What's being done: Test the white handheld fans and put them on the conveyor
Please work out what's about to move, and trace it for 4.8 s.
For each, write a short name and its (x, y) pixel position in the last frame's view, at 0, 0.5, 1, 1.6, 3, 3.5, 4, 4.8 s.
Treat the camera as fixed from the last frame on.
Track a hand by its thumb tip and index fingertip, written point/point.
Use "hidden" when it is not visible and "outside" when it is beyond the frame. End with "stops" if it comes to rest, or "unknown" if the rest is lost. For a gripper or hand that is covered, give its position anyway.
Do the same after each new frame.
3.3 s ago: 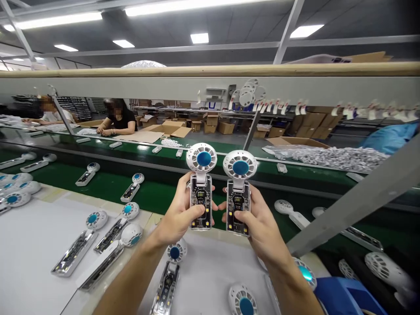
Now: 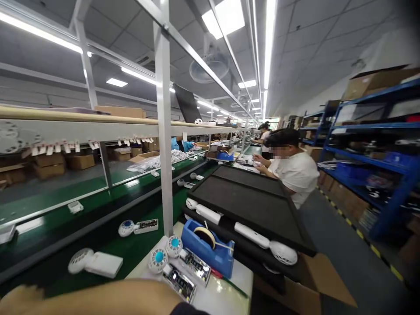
white handheld fan: (95, 262) (69, 276) (85, 282) outside hidden hidden outside outside
white handheld fan: (138, 227) (138, 227) (138, 227) (138, 227) hidden hidden hidden outside

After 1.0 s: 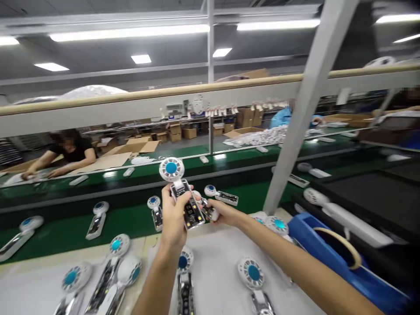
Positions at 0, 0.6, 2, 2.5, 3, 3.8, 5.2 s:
white handheld fan: (182, 192) (172, 232) hidden outside outside hidden hidden
white handheld fan: (205, 207) (206, 266) hidden hidden (210, 256) stops
white handheld fan: (221, 194) (221, 194) hidden hidden hidden (153, 195) (185, 187)
white handheld fan: hidden hidden hidden hidden (256, 186) hidden (213, 178)
left hand: (189, 189)/(178, 184) (181, 202)/(172, 204) unknown
right hand: (201, 205)/(200, 215) (213, 269)/(204, 250) unknown

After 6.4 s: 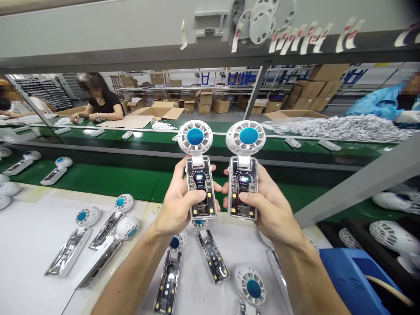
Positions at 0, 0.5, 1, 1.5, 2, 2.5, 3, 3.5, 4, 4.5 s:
white handheld fan: (209, 249) (209, 249) (209, 249) (209, 249) (209, 249) (216, 230) (199, 210) (203, 180) (202, 173) (208, 176)
white handheld fan: (199, 171) (123, 189) (153, 165) (173, 178) (4, 198) stops
white handheld fan: hidden hidden hidden (235, 192) (77, 205) stops
white handheld fan: hidden (215, 193) (215, 193) (215, 193) (208, 190) hidden hidden hidden (274, 183) (270, 182)
left hand: (210, 190)/(197, 160) (148, 182)/(142, 183) (176, 157)/(170, 160) (181, 179)/(176, 173) (210, 258)/(193, 258) (219, 256)/(211, 236) (204, 226)/(192, 190) (213, 197)/(196, 166) (213, 194)/(198, 159) (216, 198)/(204, 162)

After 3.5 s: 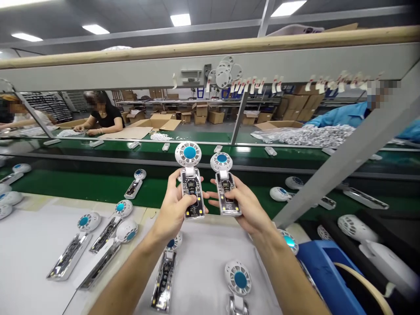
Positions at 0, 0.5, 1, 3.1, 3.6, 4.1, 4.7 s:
white handheld fan: (191, 179) (190, 174) (194, 175) (145, 178) (144, 187) (143, 196) (143, 196)
white handheld fan: (225, 183) (217, 170) (214, 170) (213, 178) (152, 186) stops
white handheld fan: hidden hidden hidden hidden (215, 191) (203, 189) (174, 204)
left hand: (201, 194)/(188, 171) (200, 191)/(190, 165) (202, 195)/(194, 167) (165, 165)/(158, 167) (172, 178)/(166, 170) (219, 189)/(218, 180) (175, 200)/(170, 204)
right hand: (223, 194)/(219, 175) (224, 192)/(232, 163) (223, 194)/(233, 161) (201, 169)/(201, 167) (213, 179)/(217, 177) unknown

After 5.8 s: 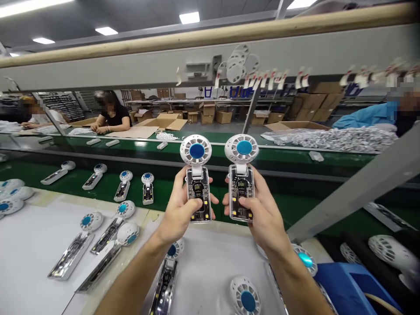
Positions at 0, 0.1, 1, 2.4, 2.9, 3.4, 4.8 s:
white handheld fan: (198, 179) (194, 177) (185, 173) (167, 191) (155, 186) stops
white handheld fan: (241, 178) (237, 177) (234, 177) (231, 199) (125, 184) stops
white handheld fan: (292, 197) (292, 197) (292, 197) (292, 197) (184, 181) (181, 174) (198, 178)
white handheld fan: hidden hidden hidden (304, 201) (304, 201) hidden (226, 176)
left hand: (205, 197)/(194, 168) (204, 196)/(195, 168) (201, 191)/(190, 167) (182, 171)/(180, 172) (188, 180)/(182, 177) (191, 167)/(191, 168) (207, 196)/(194, 167)
right hand: (237, 196)/(243, 165) (235, 195)/(240, 165) (232, 194)/(240, 166) (223, 181)/(225, 184) (257, 185)/(266, 180) unknown

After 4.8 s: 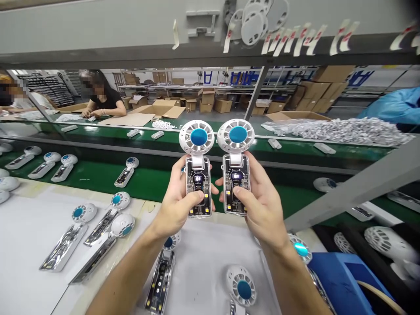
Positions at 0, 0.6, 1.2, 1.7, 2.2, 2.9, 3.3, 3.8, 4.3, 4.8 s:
white handheld fan: (198, 169) (193, 169) (196, 169) (118, 216) (115, 178) (173, 181) stops
white handheld fan: (236, 168) (233, 169) (233, 169) hidden hidden (226, 186) stops
white handheld fan: hidden hidden hidden hidden hidden (267, 187) (257, 186) (247, 178) (193, 166) (193, 170)
white handheld fan: hidden hidden hidden hidden hidden hidden (274, 189) (260, 139) (256, 159) (239, 175)
left hand: (208, 190)/(193, 157) (205, 190)/(193, 159) (208, 190)/(194, 160) (166, 181)/(157, 182) (155, 171)/(152, 161) (213, 173)/(209, 168) (262, 183)/(253, 181) (256, 167)/(251, 169) (200, 181)/(197, 154) (204, 195)/(192, 155)
right hand: (232, 183)/(242, 152) (235, 186)/(243, 152) (235, 186)/(243, 152) (268, 187)/(257, 181) (262, 164)/(261, 161) (266, 181)/(274, 178) (272, 185)/(278, 187) (253, 136)/(249, 142) (247, 174)/(252, 150) (233, 190)/(240, 157)

